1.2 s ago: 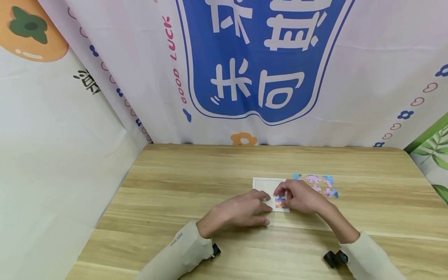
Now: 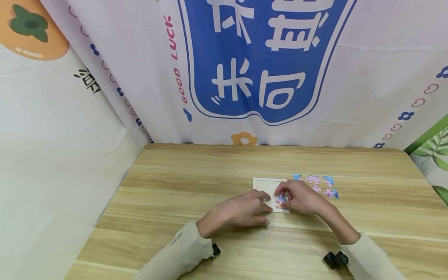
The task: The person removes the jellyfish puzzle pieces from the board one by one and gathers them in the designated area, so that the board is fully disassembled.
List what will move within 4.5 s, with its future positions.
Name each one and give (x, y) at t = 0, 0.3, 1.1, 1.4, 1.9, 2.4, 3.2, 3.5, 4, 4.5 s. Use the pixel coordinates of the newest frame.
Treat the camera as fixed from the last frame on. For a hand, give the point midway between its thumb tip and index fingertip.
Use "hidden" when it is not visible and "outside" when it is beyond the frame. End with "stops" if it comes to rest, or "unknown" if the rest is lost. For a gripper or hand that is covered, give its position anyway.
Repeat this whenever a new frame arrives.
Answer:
blue and orange jigsaw piece: (281, 202) (281, 203) (282, 203) (287, 203) (305, 204) (327, 205) (338, 208) stops
right hand: (271, 201) (272, 203) (274, 197) (280, 198) (298, 198) (317, 200) (329, 203) stops

